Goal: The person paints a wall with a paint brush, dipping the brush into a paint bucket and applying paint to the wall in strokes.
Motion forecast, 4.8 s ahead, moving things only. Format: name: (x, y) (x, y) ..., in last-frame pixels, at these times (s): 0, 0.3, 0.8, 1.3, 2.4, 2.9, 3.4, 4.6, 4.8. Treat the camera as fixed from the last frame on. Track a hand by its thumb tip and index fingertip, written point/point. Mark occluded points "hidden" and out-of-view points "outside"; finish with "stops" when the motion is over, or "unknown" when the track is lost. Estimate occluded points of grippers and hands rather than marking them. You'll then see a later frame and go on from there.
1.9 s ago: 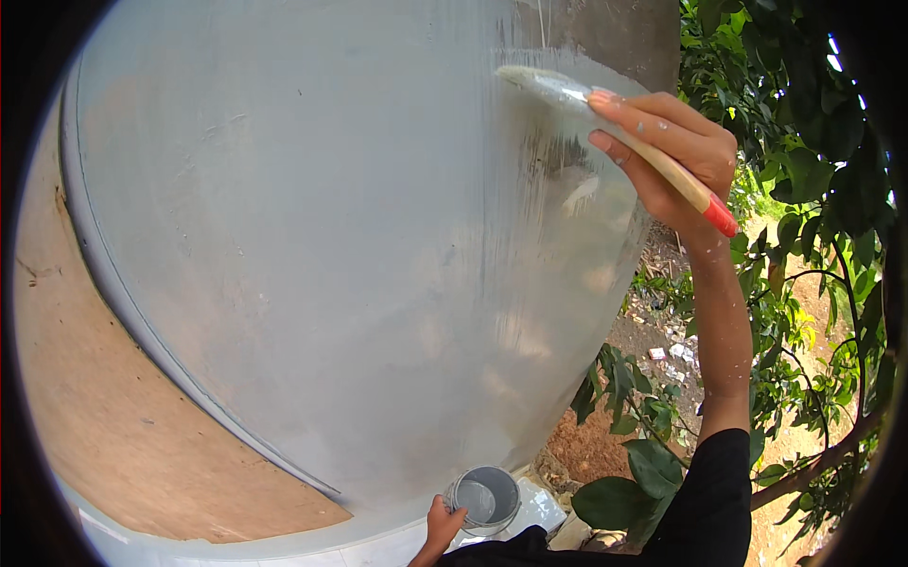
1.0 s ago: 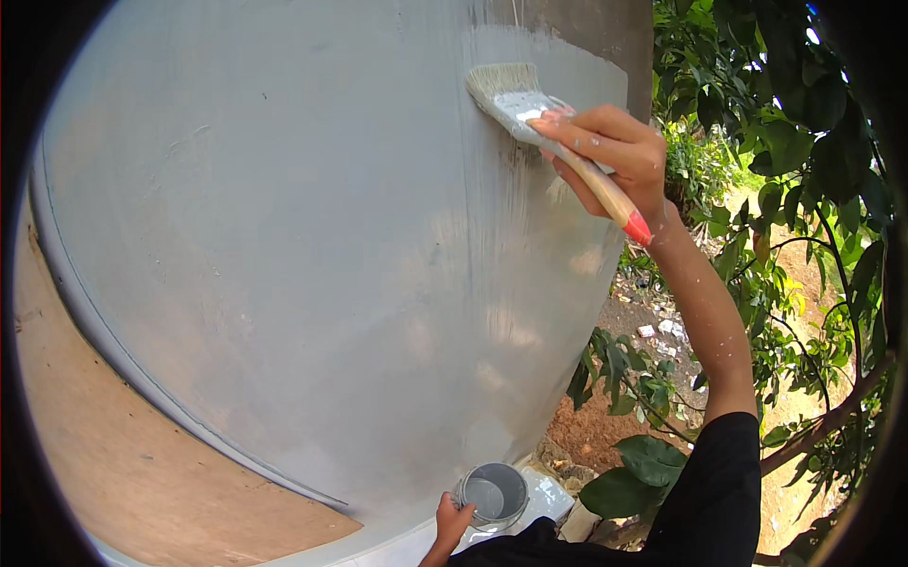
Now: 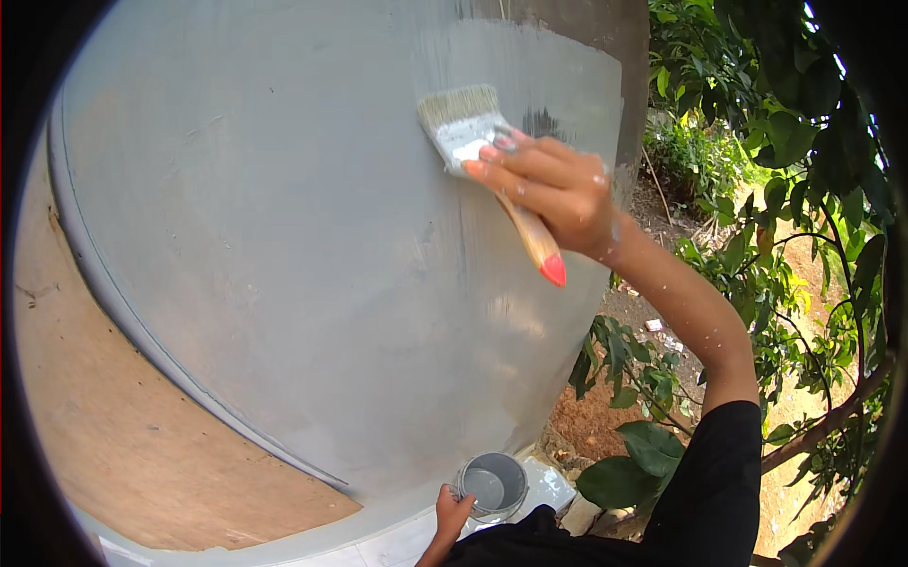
paint brush with red-tipped wooden handle: (492, 174) (502, 366) (524, 60) (496, 411) (500, 417) (454, 498) (444, 505) (506, 436) (524, 422)
small grey paint bucket: (491, 486) (485, 488) (493, 487) (483, 495) (461, 504) (449, 516) (448, 511) (489, 463) (494, 453)
left hand: (473, 496)/(460, 496) (466, 498)/(453, 498) (474, 499)/(461, 499) (462, 503)/(447, 502) (438, 517)/(421, 508) (434, 527)/(413, 516) (441, 521)/(421, 513) (461, 472)/(442, 460) (464, 459)/(448, 448)
right hand: (504, 188)/(482, 165) (511, 377)/(486, 367) (518, 69)/(515, 42) (506, 410)/(487, 405) (491, 431)/(485, 417) (454, 499)/(453, 496) (445, 507)/(446, 503) (507, 439)/(502, 441) (530, 422)/(523, 422)

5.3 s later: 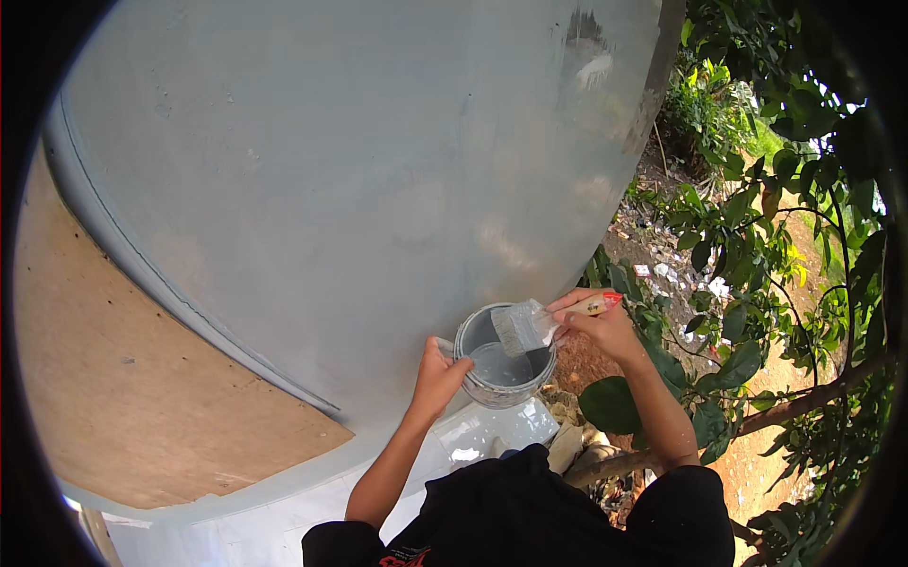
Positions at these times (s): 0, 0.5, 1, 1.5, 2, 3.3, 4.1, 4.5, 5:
paint brush with red-tipped wooden handle: (552, 318) (655, 89) (681, 3) (639, 49) outside (605, 196) (583, 170) (592, 111) outside
small grey paint bucket: (504, 354) (503, 356) (492, 366) (491, 377) (493, 380) (487, 399) (490, 407) (487, 408) (483, 412)
left hand: (470, 360)/(453, 348) (471, 363)/(455, 352) (463, 376)/(446, 366) (462, 386)/(444, 376) (467, 387)/(448, 376) (461, 409)/(445, 398) (464, 414)/(445, 400) (464, 416)/(442, 401) (460, 421)/(442, 409)
right hand: (561, 318)/(553, 314) (685, 88)/(666, 77) (696, 14)/outside (648, 66)/(635, 48) outside (612, 214)/(604, 206) (591, 198)/(583, 187) (601, 125)/(587, 112) outside

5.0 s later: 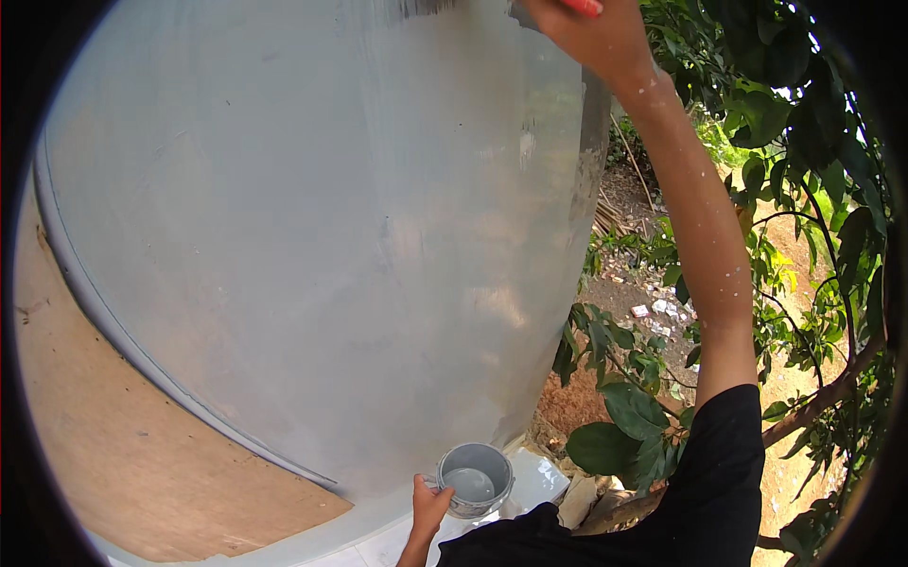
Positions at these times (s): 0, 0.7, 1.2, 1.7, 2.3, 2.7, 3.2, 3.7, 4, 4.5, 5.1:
paint brush with red-tipped wooden handle: (570, 4) (464, 116) (440, 117) (438, 182) (436, 266) (386, 82) (440, 399) (417, 370) (402, 351) (378, 336) (322, 172)
small grey paint bucket: (474, 479) (468, 478) (462, 485) (462, 483) (446, 491) (458, 485) (446, 495) (446, 498) (438, 503) stops
left hand: (451, 489)/(434, 479) (445, 490)/(427, 480) (439, 495)/(422, 486) (438, 495)/(420, 484) (425, 502)/(405, 491) (433, 498)/(415, 489) (424, 505)/(407, 497) (423, 510)/(406, 502) (416, 517)/(400, 509) stops
right hand: outside (485, 127)/(470, 116) (460, 146)/(442, 136) outside (472, 271)/(432, 267) (402, 124)/(368, 110) (463, 406)/(435, 401) (365, 39)/(327, 27) (415, 376)/(397, 373) (392, 342)/(385, 337) (358, 201)/(324, 194)

